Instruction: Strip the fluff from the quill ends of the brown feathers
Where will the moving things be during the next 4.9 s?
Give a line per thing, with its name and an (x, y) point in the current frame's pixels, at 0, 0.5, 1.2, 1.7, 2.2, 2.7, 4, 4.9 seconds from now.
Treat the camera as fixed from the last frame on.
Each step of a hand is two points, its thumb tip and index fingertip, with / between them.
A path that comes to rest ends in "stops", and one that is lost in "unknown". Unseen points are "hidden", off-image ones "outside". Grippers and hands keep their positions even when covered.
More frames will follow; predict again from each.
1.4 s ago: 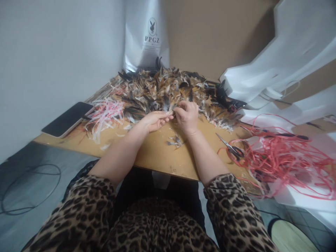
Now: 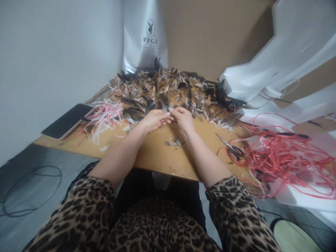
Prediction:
bunch of brown feathers: (167, 104) (169, 104) (171, 100) (157, 94) (158, 95) (166, 103) (159, 98) (162, 101)
left hand: (171, 114)/(171, 116) (173, 118)/(171, 121) (170, 113)/(168, 118) (162, 103)/(163, 105) (162, 104)/(163, 106) (169, 113)/(171, 115) (165, 108)/(165, 110) (166, 111)/(167, 112)
right hand: (169, 108)/(173, 113) (168, 111)/(174, 117) (171, 106)/(174, 114) (167, 118)/(167, 119) (167, 116)/(169, 118) (171, 107)/(175, 111) (172, 112)/(174, 115) (175, 108)/(174, 109)

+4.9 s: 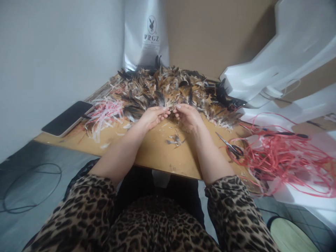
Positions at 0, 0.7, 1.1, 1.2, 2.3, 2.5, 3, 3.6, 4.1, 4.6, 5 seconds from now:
bunch of brown feathers: (163, 99) (165, 101) (166, 100) (166, 101) (170, 100) (171, 100) (173, 103) (160, 93) (155, 91) (163, 97) (166, 101)
left hand: (167, 109)/(168, 110) (170, 112)/(170, 114) (170, 112)/(170, 115) (170, 111)/(170, 114) (174, 113)/(172, 118) (174, 114)/(172, 119) (174, 117)/(174, 118) (165, 102)/(165, 107) (160, 100)/(160, 102) (166, 109)/(168, 108) (168, 112)/(170, 112)
right hand: (176, 107)/(175, 107) (172, 110)/(170, 112) (172, 107)/(176, 112) (172, 107)/(176, 113) (172, 109)/(174, 112) (173, 109)/(174, 114) (171, 110)/(175, 116) (179, 104)/(179, 107) (173, 109)/(174, 112) (181, 104)/(181, 107) (183, 102)/(183, 105)

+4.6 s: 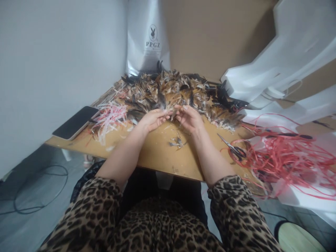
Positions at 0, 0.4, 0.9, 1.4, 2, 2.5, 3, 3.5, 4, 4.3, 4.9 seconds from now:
bunch of brown feathers: (164, 102) (167, 105) (168, 102) (168, 103) (170, 103) (160, 96) (157, 96) (162, 99) (169, 105) (163, 99) (166, 100)
left hand: (168, 112)/(170, 112) (169, 115)/(172, 115) (170, 113)/(171, 113) (170, 113)/(172, 114) (171, 114)/(171, 116) (165, 107)/(166, 109) (163, 105)/(163, 106) (165, 109)/(166, 109) (170, 116)/(172, 116) (166, 110)/(168, 110) (171, 111)/(172, 112)
right hand: (182, 108)/(182, 110) (183, 106)/(184, 108) (174, 110)/(174, 112) (175, 110)/(177, 111) (172, 111)/(177, 115) (174, 111)/(174, 111) (170, 114)/(168, 111) (176, 113)/(175, 113) (182, 110)/(180, 110) (182, 110)/(180, 111) (175, 108)/(176, 113)

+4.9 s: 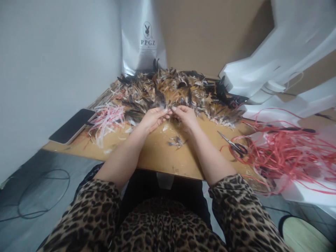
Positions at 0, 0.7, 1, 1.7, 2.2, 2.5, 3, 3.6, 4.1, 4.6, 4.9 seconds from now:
left hand: (168, 110)/(169, 111) (167, 112)/(170, 113) (168, 112)/(169, 114) (170, 111)/(169, 116) (163, 106)/(163, 108) (162, 107)/(163, 107) (165, 110)/(166, 109) (169, 110)/(169, 112) (168, 111)/(168, 111) (170, 112)/(169, 115) (172, 113)/(170, 116)
right hand: (172, 107)/(174, 112) (171, 107)/(174, 111) (169, 109)/(173, 112) (170, 110)/(172, 113) (166, 128)/(163, 129) (170, 116)/(169, 116) (170, 114)/(168, 114) (168, 114)/(171, 116) (171, 108)/(172, 110) (170, 110)/(172, 111) (170, 110)/(172, 113)

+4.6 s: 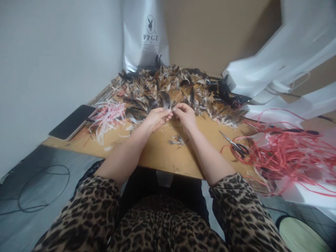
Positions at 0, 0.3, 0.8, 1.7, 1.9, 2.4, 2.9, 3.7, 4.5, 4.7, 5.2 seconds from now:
bunch of brown feathers: (167, 100) (170, 100) (171, 100) (173, 101) (173, 101) (165, 100) (165, 100) (176, 102) (175, 104) (172, 101) (142, 79)
left hand: (172, 110)/(171, 113) (174, 111)/(172, 114) (174, 112)/(174, 116) (175, 115)/(175, 118) (175, 115)/(175, 117) (172, 109)/(173, 110) (172, 109)/(172, 112) (174, 114)/(173, 119) (171, 117)/(172, 120) (170, 112)/(170, 117) (150, 91)/(152, 93)
right hand: (173, 108)/(175, 109) (172, 107)/(174, 111) (172, 108)/(174, 112) (170, 108)/(176, 116) (170, 108)/(176, 115) (169, 114)/(168, 108) (171, 110)/(171, 109) (173, 109)/(174, 111) (169, 111)/(173, 113) (177, 104)/(180, 107) (146, 129)/(142, 130)

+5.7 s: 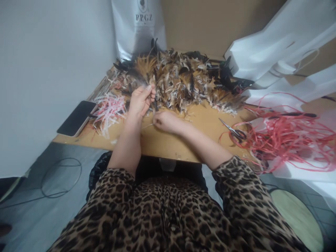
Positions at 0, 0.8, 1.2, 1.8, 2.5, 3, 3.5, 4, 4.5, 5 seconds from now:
bunch of brown feathers: (143, 73) (169, 94) (170, 95) (179, 99) (188, 98) (179, 95) (192, 99) (181, 96) (193, 105) (179, 95)
thin white tie strip: (150, 125) (179, 106) (179, 106) (178, 110) (182, 110) (172, 106) (182, 110) (174, 108) (182, 113) (176, 105)
left hand: (152, 85)/(153, 87) (171, 105)/(172, 107) (172, 105)/(173, 107) (178, 112)/(174, 115) (182, 112)/(179, 115) (175, 106)/(174, 109) (181, 111)/(180, 114) (174, 109)/(175, 111) (182, 114)/(180, 118) (178, 106)/(177, 109)
right hand: (158, 122)/(157, 124) (182, 105)/(183, 106) (184, 106)/(184, 106) (184, 105)/(180, 106) (182, 106)/(183, 107) (175, 109)/(174, 112) unknown

